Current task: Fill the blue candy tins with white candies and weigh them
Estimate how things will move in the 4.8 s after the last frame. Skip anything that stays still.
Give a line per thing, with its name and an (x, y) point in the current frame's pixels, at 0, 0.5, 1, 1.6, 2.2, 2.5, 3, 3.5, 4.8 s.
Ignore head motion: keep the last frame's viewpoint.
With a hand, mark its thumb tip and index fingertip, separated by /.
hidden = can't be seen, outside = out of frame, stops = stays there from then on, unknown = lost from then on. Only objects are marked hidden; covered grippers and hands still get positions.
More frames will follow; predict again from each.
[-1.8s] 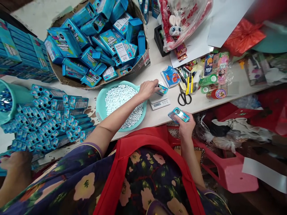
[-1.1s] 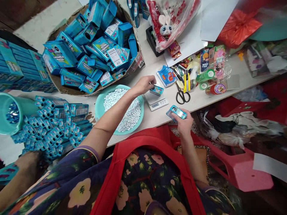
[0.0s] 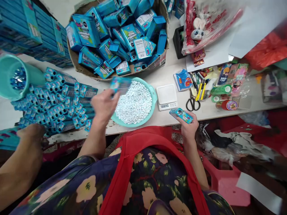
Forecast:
blue candy tin: (120, 85) (99, 102) stops
blue candy tin: (182, 116) (167, 108) (159, 104) (141, 106) (147, 103) (159, 93) (169, 92) (168, 91) (85, 82)
blue candy tin: (142, 48) (142, 48) (142, 48) (142, 48) (142, 48) (142, 48) (136, 56) (139, 117) (166, 112)
left hand: (120, 92)/(116, 96) (102, 102)/(101, 107) (139, 97)/(138, 100) (121, 86)/(126, 94) (118, 84)/(122, 94) (130, 76)/(130, 76) (139, 61)/(130, 55) (130, 98)/(128, 94) (98, 84)/(87, 80)
right hand: (177, 116)/(185, 112) (162, 112)/(169, 104) (151, 108)/(158, 100) (135, 110)/(138, 102) (139, 107)/(143, 98) (152, 97)/(159, 88) (166, 93)/(176, 85) (135, 124)/(139, 113) (164, 112)/(171, 108)

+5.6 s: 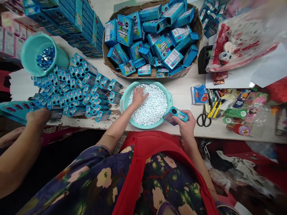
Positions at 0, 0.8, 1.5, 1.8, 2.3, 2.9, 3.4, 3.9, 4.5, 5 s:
blue candy tin: (176, 116) (156, 109) (157, 105) (159, 103) (158, 102) (165, 105) (166, 105) (157, 106) (157, 106) (161, 107)
left hand: (147, 91)/(143, 88) (150, 91)/(150, 93) (154, 87)/(151, 90) (155, 86)/(150, 87) (152, 83)/(150, 88) (150, 87)/(150, 90) (154, 97)/(152, 99) (147, 87)/(147, 92) (149, 84)/(150, 92) (151, 85)/(151, 95)
right hand: (172, 116)/(179, 112) (153, 110)/(155, 104) (151, 107)/(155, 101) (151, 107)/(155, 100) (151, 106)/(155, 100) (158, 108)/(163, 100) (161, 107)/(165, 101) (150, 108)/(154, 102) (151, 107)/(155, 101) (153, 109)/(157, 102)

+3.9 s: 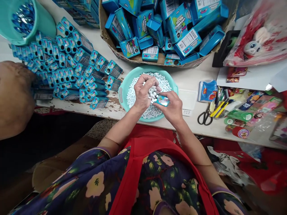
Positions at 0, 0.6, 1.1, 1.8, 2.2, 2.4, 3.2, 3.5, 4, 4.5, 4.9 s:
blue candy tin: (162, 101) (162, 100) (166, 103) (162, 101) (167, 97) (168, 97) (196, 96) (190, 98) stops
blue candy tin: (211, 40) (211, 40) (211, 40) (211, 40) (211, 40) (211, 40) (217, 35) (212, 30) (168, 95) (158, 120) (168, 110)
left hand: (154, 76)/(152, 83) (158, 73)/(157, 83) (161, 75)/(157, 87) (157, 75)/(154, 88) (164, 71)/(159, 84) (167, 68)/(161, 82) (214, 43)/(212, 34) (208, 35)/(206, 24) (165, 90)/(167, 90) (150, 89)/(147, 87) (155, 89)/(151, 91)
right hand: (154, 101)/(158, 95) (155, 101)/(160, 95) (156, 103)/(162, 96) (153, 102)/(159, 94) (156, 99)/(162, 91) (158, 98)/(164, 90) (188, 96)/(194, 92) (192, 97)/(205, 91) (186, 110)/(196, 86) (153, 126)/(158, 116) (160, 113)/(169, 106)

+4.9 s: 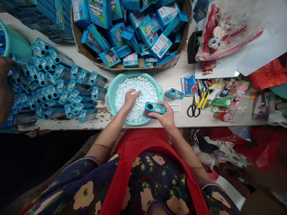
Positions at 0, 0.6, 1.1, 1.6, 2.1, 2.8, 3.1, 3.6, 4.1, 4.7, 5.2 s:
blue candy tin: (155, 109) (144, 101) (145, 100) (144, 98) (145, 99) (157, 98) (147, 99) (145, 98) (147, 100) (146, 99) (152, 101)
left hand: (141, 92)/(138, 94) (129, 80)/(131, 85) (134, 75)/(135, 83) (135, 74)/(137, 84) (140, 79)/(140, 86) (144, 92)/(142, 94) (133, 82)/(132, 86) (135, 79)/(132, 77) (137, 77)/(138, 81) (135, 77)/(138, 80) (139, 88)/(140, 86)
right hand: (147, 113)/(155, 105) (137, 102)/(142, 96) (138, 102)/(143, 95) (138, 101)/(143, 94) (138, 102)/(143, 95) (150, 100)/(156, 93) (141, 101)/(144, 95) (138, 102)/(142, 95) (139, 102)/(144, 95) (139, 102)/(144, 94) (153, 109)/(156, 97)

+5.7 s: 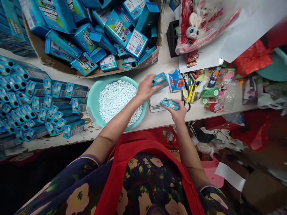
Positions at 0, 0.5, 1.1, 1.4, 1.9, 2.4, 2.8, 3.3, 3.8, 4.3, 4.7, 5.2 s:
blue candy tin: (159, 81) (147, 113) (155, 118) (160, 120) (177, 132) (177, 128) (176, 127) (178, 128) (175, 127) (178, 128) (180, 126) (165, 93)
blue candy tin: (170, 105) (164, 95) (164, 95) (164, 95) (164, 95) (164, 95) (164, 95) (164, 95) (164, 95) (164, 95) (164, 95) (76, 110)
left hand: (158, 87)/(158, 78) (144, 106)/(147, 100) (144, 100)/(149, 105) (150, 105)/(152, 105) (145, 104)/(146, 105) (155, 93)/(160, 93) (159, 93)/(163, 93) (132, 94)/(130, 92) (121, 100)/(121, 98) (158, 93)/(162, 93) (160, 96)/(165, 91) (82, 112)/(53, 102)
right hand: (164, 106)/(171, 100) (150, 120)/(155, 108) (154, 123)/(160, 116) (158, 124)/(163, 117) (173, 137)/(177, 128) (172, 133)/(177, 125) (173, 132)/(178, 124) (174, 132)/(179, 125) (172, 131)/(176, 125) (175, 132)/(179, 126) (177, 130)/(181, 123) (163, 97)/(168, 92)

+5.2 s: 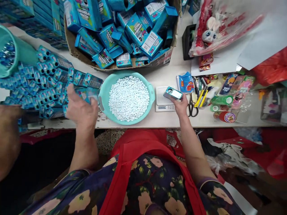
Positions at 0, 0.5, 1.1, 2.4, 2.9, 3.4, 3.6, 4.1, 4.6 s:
blue candy tin: (173, 94) (173, 94) (174, 95) (165, 106) (95, 120) (91, 113) stops
blue candy tin: (89, 96) (92, 107) stops
blue candy tin: (152, 44) (152, 44) (152, 44) (152, 44) (152, 44) (152, 44) (150, 41) (158, 95) (137, 104)
left hand: (94, 98)/(73, 85) (99, 107)/(86, 102) (166, 99)/(175, 88) (145, 100)/(145, 88) (99, 122)/(92, 118) (97, 114)/(85, 112) (120, 106)/(113, 100) (132, 88)/(131, 89) (115, 88)/(119, 90)
right hand: (170, 97)/(176, 93) (181, 108)/(186, 104) (179, 116)/(182, 113) (160, 111)/(167, 106) (150, 67)/(157, 55) (149, 36)/(157, 32) (147, 46)/(157, 33) (157, 91)/(163, 86) (130, 107)/(135, 100)

